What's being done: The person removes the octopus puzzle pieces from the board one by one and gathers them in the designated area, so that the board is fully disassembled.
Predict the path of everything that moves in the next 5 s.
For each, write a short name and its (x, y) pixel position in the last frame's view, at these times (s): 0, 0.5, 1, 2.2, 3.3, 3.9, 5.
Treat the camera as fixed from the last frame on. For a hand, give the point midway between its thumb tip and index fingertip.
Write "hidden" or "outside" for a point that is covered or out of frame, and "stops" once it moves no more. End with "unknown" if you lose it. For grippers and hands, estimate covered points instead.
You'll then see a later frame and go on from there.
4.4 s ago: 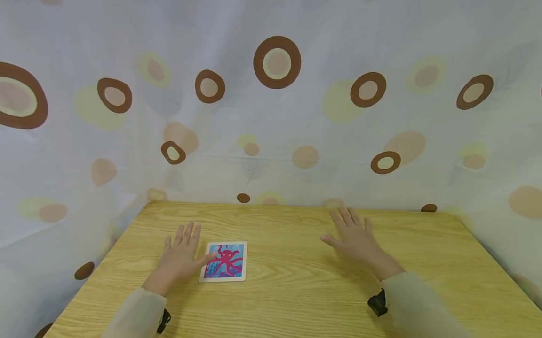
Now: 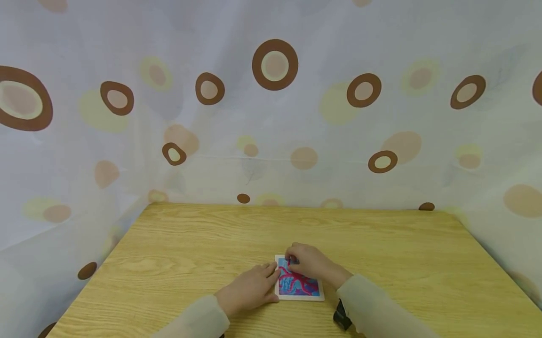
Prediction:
light blue corner puzzle piece: (284, 263) (284, 263) (284, 263) (285, 261) (352, 246) (347, 250) (348, 251)
right hand: (293, 261) (290, 261) (289, 261) (291, 254) (357, 239) (353, 241) (327, 238)

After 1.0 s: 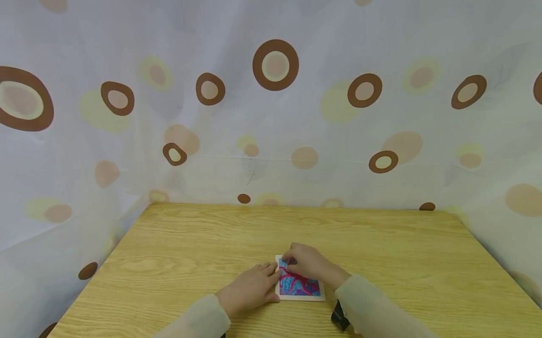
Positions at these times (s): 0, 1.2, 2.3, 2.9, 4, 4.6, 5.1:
light blue corner puzzle piece: (285, 263) (286, 262) (352, 246) (348, 250) stops
right hand: (290, 261) (292, 255) (358, 239) (353, 242) (328, 238) (300, 259) (296, 263)

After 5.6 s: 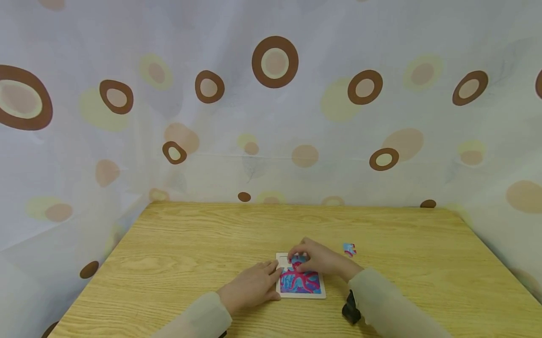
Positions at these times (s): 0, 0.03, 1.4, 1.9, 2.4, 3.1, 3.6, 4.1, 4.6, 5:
blue puzzle piece with red arch: (298, 260) (298, 260) (310, 249) (357, 236) (389, 247) stops
right hand: (297, 260) (297, 260) (317, 243) (363, 231) (392, 239) (395, 240) (376, 232) (323, 249) (309, 262) (310, 264)

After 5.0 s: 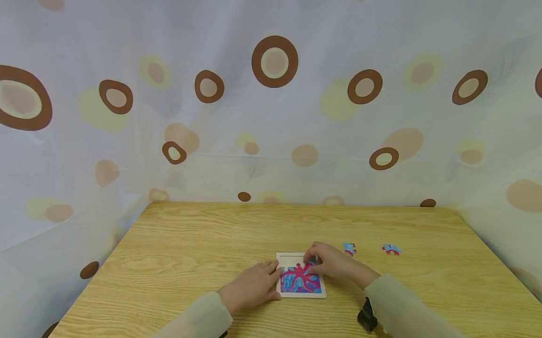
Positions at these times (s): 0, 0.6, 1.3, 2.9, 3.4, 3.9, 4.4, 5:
blue corner puzzle piece with red tip: (312, 261) (311, 260) (312, 259) hidden (445, 251) stops
right hand: (310, 263) (310, 262) (315, 252) unknown

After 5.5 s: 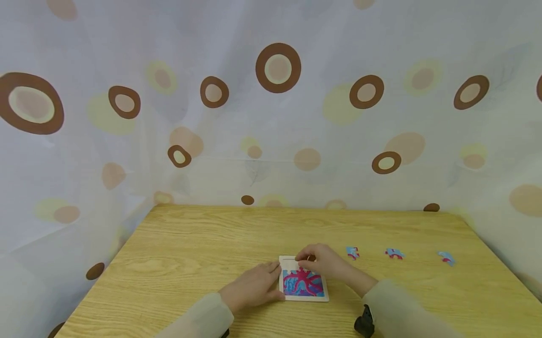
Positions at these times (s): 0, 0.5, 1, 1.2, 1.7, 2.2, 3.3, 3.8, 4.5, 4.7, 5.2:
blue puzzle piece with red tentacles: (290, 276) (290, 276) (289, 276) (289, 276) (290, 275) (289, 276) (292, 276) (335, 273) (369, 294) stops
right hand: (302, 258) (298, 272) (298, 271) (299, 268) (300, 267) (299, 267) (300, 262) (342, 264) (374, 283) (373, 283) (370, 279)

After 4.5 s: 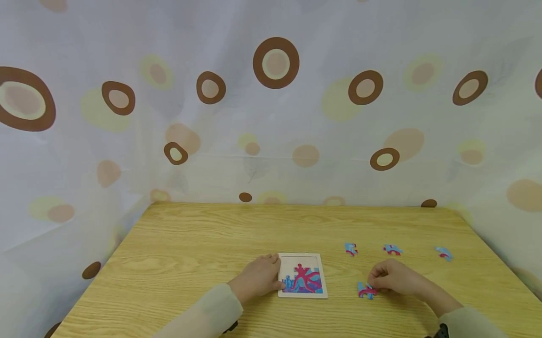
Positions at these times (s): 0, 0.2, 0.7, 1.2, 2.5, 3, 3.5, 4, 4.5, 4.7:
right hand: (372, 279) (371, 279) (368, 275) (328, 258) (306, 266) (306, 264) (306, 265) (306, 266) (311, 271) (314, 263)

